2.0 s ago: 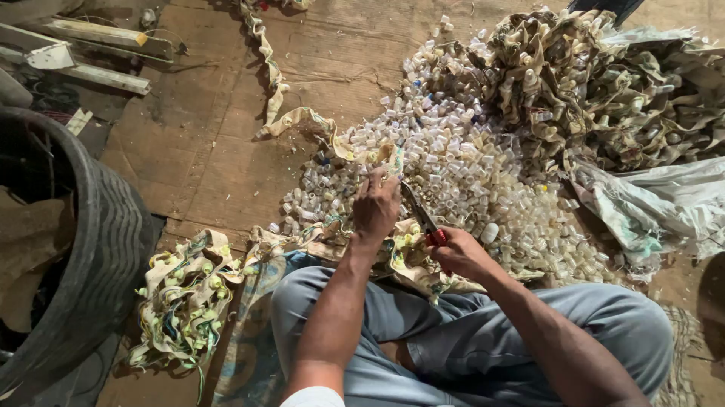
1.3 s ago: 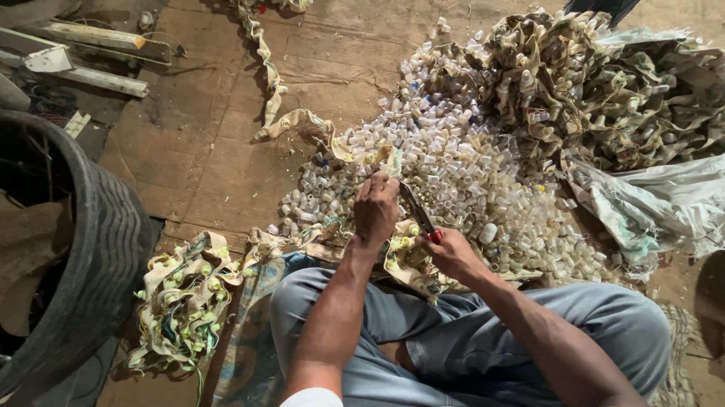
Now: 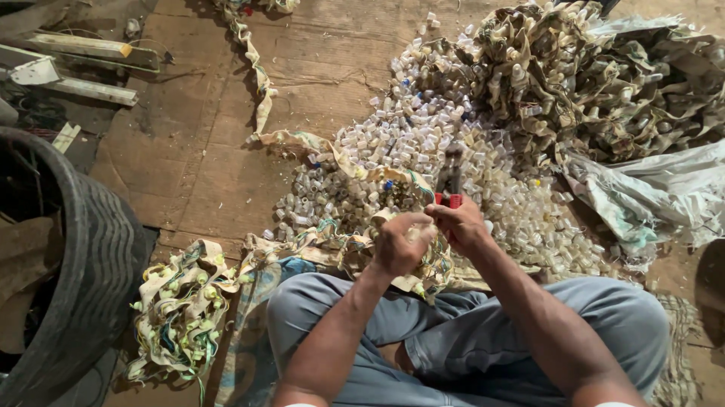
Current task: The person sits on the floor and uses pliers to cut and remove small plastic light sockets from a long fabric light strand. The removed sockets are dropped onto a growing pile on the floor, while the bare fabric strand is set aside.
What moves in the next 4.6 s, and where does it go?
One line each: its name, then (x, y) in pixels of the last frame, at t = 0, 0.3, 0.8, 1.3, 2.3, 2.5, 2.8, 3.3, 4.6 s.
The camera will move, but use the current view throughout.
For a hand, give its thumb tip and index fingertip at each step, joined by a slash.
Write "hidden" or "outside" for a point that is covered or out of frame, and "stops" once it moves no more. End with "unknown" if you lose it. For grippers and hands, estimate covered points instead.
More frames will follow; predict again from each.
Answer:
red-handled pliers: (450, 190) (427, 198) (434, 212) (428, 210) (418, 217) (418, 217) (419, 218) (426, 223) (439, 211)
long beige fabric light strand: (421, 203) (405, 201) (380, 184) (375, 180) (383, 179) (386, 179) (384, 179) (390, 175) (374, 182)
left hand: (432, 229)/(427, 220) (412, 204)/(403, 205) (382, 186)/(379, 182) (375, 184)/(372, 179) (386, 185)/(380, 182) (387, 185)/(382, 181) (383, 188)/(382, 183) (389, 193)/(390, 186) (379, 188)/(378, 185)
right hand: (430, 204)/(440, 202) (410, 223)/(425, 192) (431, 232)/(429, 234) (431, 233)/(424, 219) (440, 246)/(419, 223) (430, 245)/(412, 218) (434, 248)/(432, 245) (435, 246)/(434, 244) (431, 231)/(431, 230)

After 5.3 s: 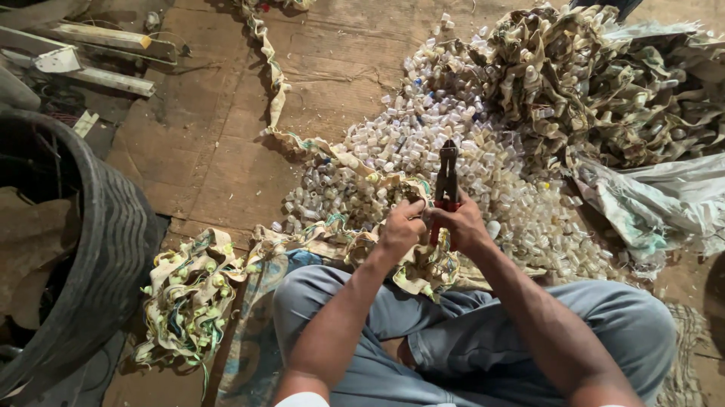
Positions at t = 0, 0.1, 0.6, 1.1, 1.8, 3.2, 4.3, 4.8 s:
red-handled pliers: (446, 190) (449, 192) (448, 202) (446, 189) (447, 198) (446, 190) (426, 211) (427, 210)
long beige fabric light strand: (423, 203) (422, 203) (404, 190) (421, 200) (421, 200) (383, 177) (388, 175) (389, 174)
left hand: (419, 227)/(427, 218) (409, 211)/(414, 199) (399, 186)/(401, 181) (418, 201)/(417, 189) (417, 203)/(413, 192) (390, 180)/(389, 183) (395, 182)/(390, 184) (398, 186)/(391, 186)
right hand: (430, 213)/(438, 202) (434, 205)/(441, 198) (432, 214)/(439, 206) (430, 211)/(448, 173) (432, 208)/(439, 200) (446, 215)/(444, 216) (436, 235)/(432, 233) (438, 236)/(435, 231)

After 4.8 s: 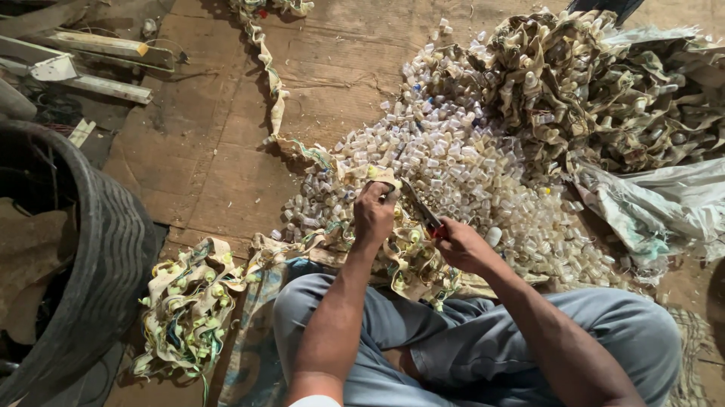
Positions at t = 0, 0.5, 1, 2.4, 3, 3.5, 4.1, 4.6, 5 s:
red-handled pliers: (425, 215) (433, 219) (437, 216) (448, 207) (453, 196) (443, 200) (423, 219) (425, 216) (428, 217)
left hand: (395, 191)/(389, 191) (383, 185)/(378, 187) (386, 189)/(382, 191) (394, 192)/(389, 187) (382, 186)/(376, 183) (378, 186)/(369, 182) (385, 186)/(376, 183) (388, 187)/(378, 183) (378, 184)/(369, 180)
right hand: (437, 242)/(433, 236) (424, 228)/(431, 239) (434, 230)/(437, 238) (437, 220)/(439, 216) (455, 217)/(451, 195) (447, 235)/(444, 230) (438, 245)/(424, 236) (433, 246)/(422, 230) (423, 227)/(425, 238)

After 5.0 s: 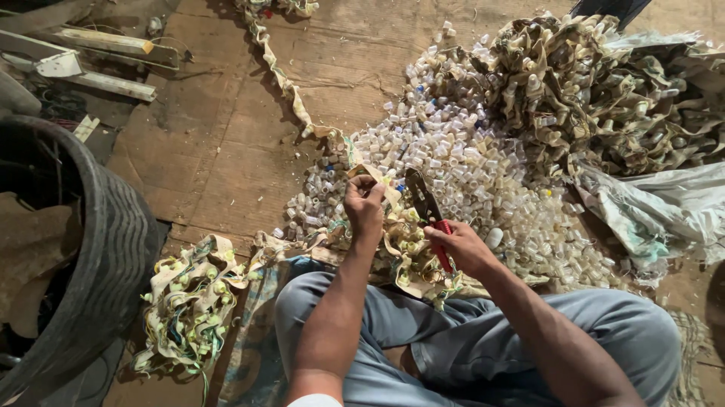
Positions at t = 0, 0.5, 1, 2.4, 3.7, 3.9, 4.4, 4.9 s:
red-handled pliers: (431, 217) (446, 200) (439, 215) (426, 214) (446, 213) (443, 221) (452, 218) (472, 209)
long beige fabric light strand: (378, 180) (380, 185) (382, 177) (391, 175) (387, 178) (388, 179) (391, 189) (419, 215)
left hand: (381, 184)/(372, 180) (384, 189)/(371, 183) (385, 180)/(384, 183) (399, 188)/(389, 182) (387, 182)/(389, 182) (387, 185)/(387, 182) (391, 197)/(392, 188) (412, 223)/(412, 217)
right hand: (425, 227)/(427, 238) (442, 225)/(437, 215) (433, 240)/(434, 234) (436, 251)/(423, 220) (432, 225)/(429, 228) (433, 229)/(442, 242) (441, 221)/(436, 219) (436, 220)/(440, 207)

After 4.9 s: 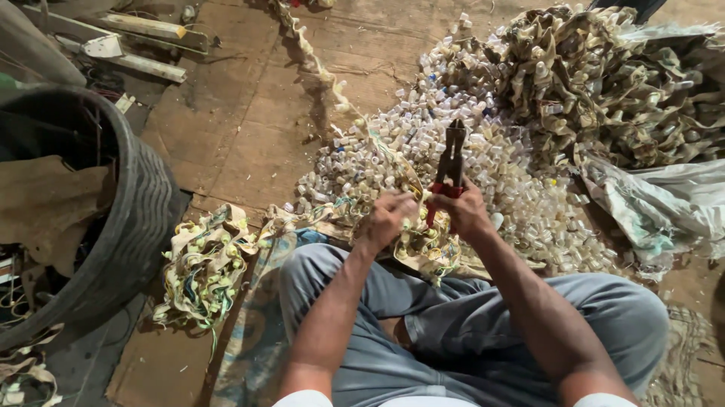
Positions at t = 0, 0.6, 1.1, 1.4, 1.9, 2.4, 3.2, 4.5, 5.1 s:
red-handled pliers: (450, 172) (434, 191) (440, 218) (374, 216) stops
long beige fabric light strand: (417, 194) (386, 175) (388, 169) (424, 157) (503, 165) (451, 209) (409, 211) (366, 227) (344, 204)
left hand: (410, 202)/(412, 197) (385, 184)/(387, 174) (390, 181)/(388, 160) (398, 174)/(396, 151) (399, 269)/(391, 209) (324, 234)/(329, 211) (229, 208)/(230, 188) (196, 262)/(201, 269) (164, 241)/(136, 227)
right hand: (433, 199)/(437, 187) (425, 207)/(424, 201) (429, 203)/(439, 186) (427, 174)/(423, 175) (509, 172)/(504, 173) (533, 157)/(524, 154) (487, 161)/(483, 172) (446, 177)/(441, 194) (438, 179)/(427, 170)

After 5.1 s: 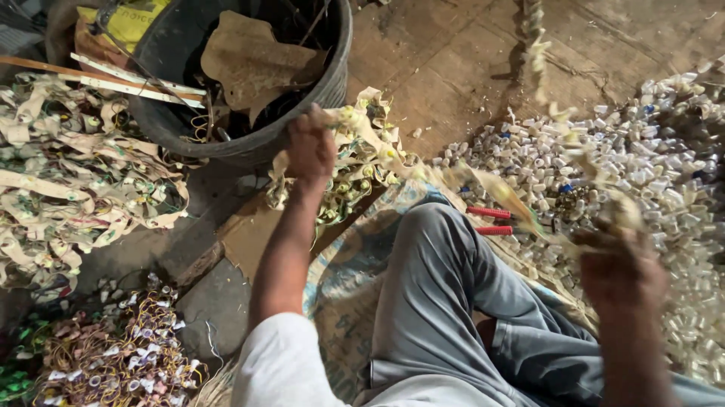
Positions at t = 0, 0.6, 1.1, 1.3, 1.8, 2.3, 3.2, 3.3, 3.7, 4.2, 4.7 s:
long beige fabric light strand: (510, 203) (600, 228) (571, 249) (559, 242) (566, 243) (570, 246) (598, 251) (596, 254) (590, 256) (577, 255) (574, 257)
small white plastic socket: hidden hidden hidden hidden hidden hidden hidden hidden hidden (596, 263) (667, 254)
left hand: (333, 151)/(321, 129) (475, 192)/(477, 187) (551, 214)/(553, 222) (558, 246)/(558, 251) (567, 244)/(575, 255) (570, 247)/(572, 257) (576, 261)/(578, 269) (577, 248)/(579, 248) (583, 261)/(580, 263) (576, 251)/(574, 255) (573, 252)/(573, 254)
right hand: (633, 232)/(620, 218) (601, 260)/(597, 242) (575, 291)/(574, 269) (551, 291)/(558, 266) (588, 252)/(577, 254) (583, 255)/(578, 258) (615, 252)/(612, 246) (611, 259)/(614, 252) (608, 281)/(612, 268) (603, 261)/(598, 257) (641, 264)/(652, 256)

